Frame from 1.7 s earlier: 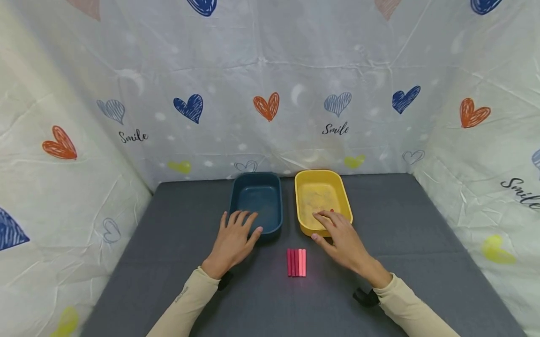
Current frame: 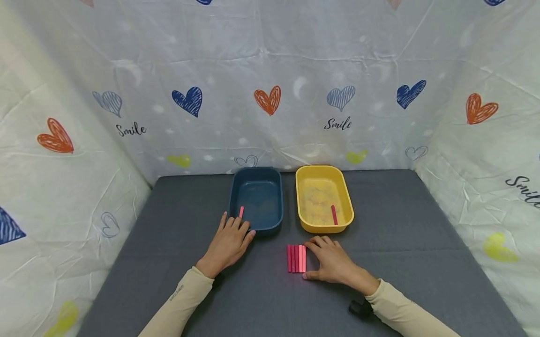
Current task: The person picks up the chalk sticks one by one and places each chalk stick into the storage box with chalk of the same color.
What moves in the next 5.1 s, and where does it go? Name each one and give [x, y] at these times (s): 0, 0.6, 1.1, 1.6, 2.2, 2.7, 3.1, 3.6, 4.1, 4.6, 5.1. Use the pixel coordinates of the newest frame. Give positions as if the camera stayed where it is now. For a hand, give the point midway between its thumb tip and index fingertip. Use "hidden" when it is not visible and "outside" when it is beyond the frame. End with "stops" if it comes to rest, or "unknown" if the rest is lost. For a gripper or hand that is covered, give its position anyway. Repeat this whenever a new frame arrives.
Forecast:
light pink chalk stick: [305, 259] [305, 259] [305, 247] [302, 221] [281, 200] [264, 192] [252, 196] [249, 201] [248, 206] [252, 210] [252, 210]
right hand: [286, 257] [287, 255] [288, 244] [285, 220] [265, 199] [248, 192] [237, 195] [233, 200] [233, 204] [235, 198] [242, 195]

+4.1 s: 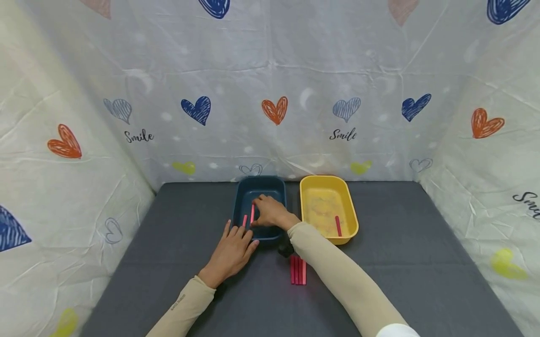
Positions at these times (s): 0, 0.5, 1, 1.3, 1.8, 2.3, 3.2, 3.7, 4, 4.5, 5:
right hand: [237, 212] [239, 206] [246, 203] [251, 206] [267, 213] [280, 230] [289, 259] [288, 265] stops

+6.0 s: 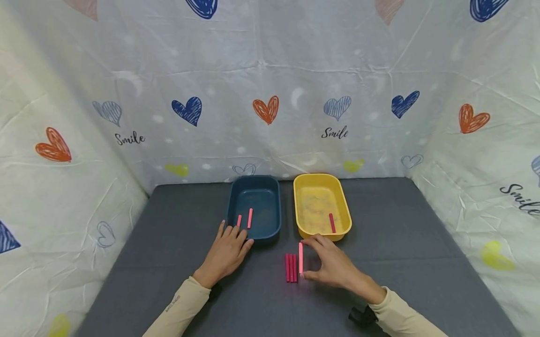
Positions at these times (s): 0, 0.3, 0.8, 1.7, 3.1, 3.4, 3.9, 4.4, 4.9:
light pink chalk stick: [301, 257] [301, 250] [290, 237] [262, 214] [243, 209] [244, 212] [244, 214] stops
right hand: [285, 256] [284, 248] [273, 235] [248, 212] [228, 208] [229, 209] [228, 212] [230, 208] [241, 201]

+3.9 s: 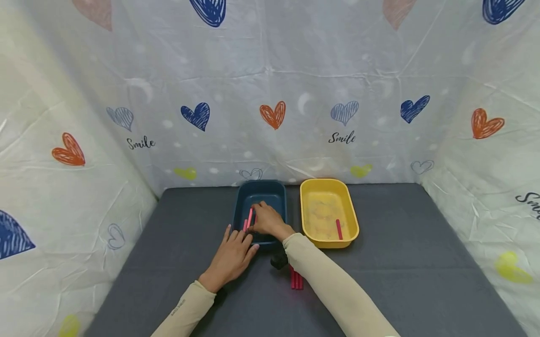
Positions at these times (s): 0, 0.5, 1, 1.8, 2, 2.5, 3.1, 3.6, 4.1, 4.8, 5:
right hand: [235, 215] [237, 211] [247, 204] [268, 211] [274, 215] [293, 223] [309, 231] [321, 237] [323, 242] stops

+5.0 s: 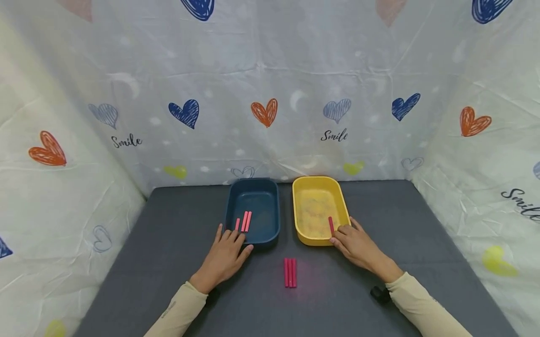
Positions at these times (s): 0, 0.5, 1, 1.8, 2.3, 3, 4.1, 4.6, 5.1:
dark red chalk stick: [286, 272] [286, 272] [286, 272] [286, 272] [287, 272] [289, 266] [306, 213] [314, 210] [318, 209]
left hand: [235, 240] [252, 240] [265, 258] [270, 265] [271, 269] [275, 262] [289, 213] [298, 208] [302, 208]

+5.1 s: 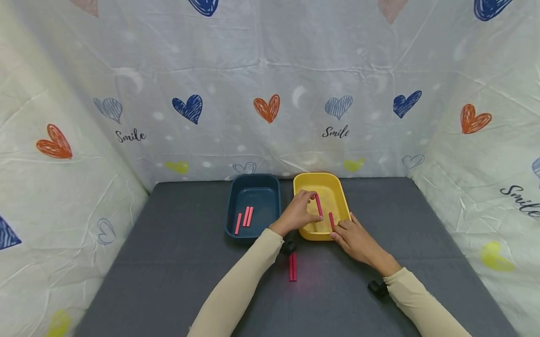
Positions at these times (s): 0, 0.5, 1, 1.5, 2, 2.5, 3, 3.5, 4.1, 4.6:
dark red chalk stick: [319, 205] [325, 208] [327, 212] [322, 220] stops
left hand: [303, 204] [309, 207] [311, 212] [311, 213] [309, 209] [306, 212] [299, 216] [289, 227] [279, 247] [274, 256]

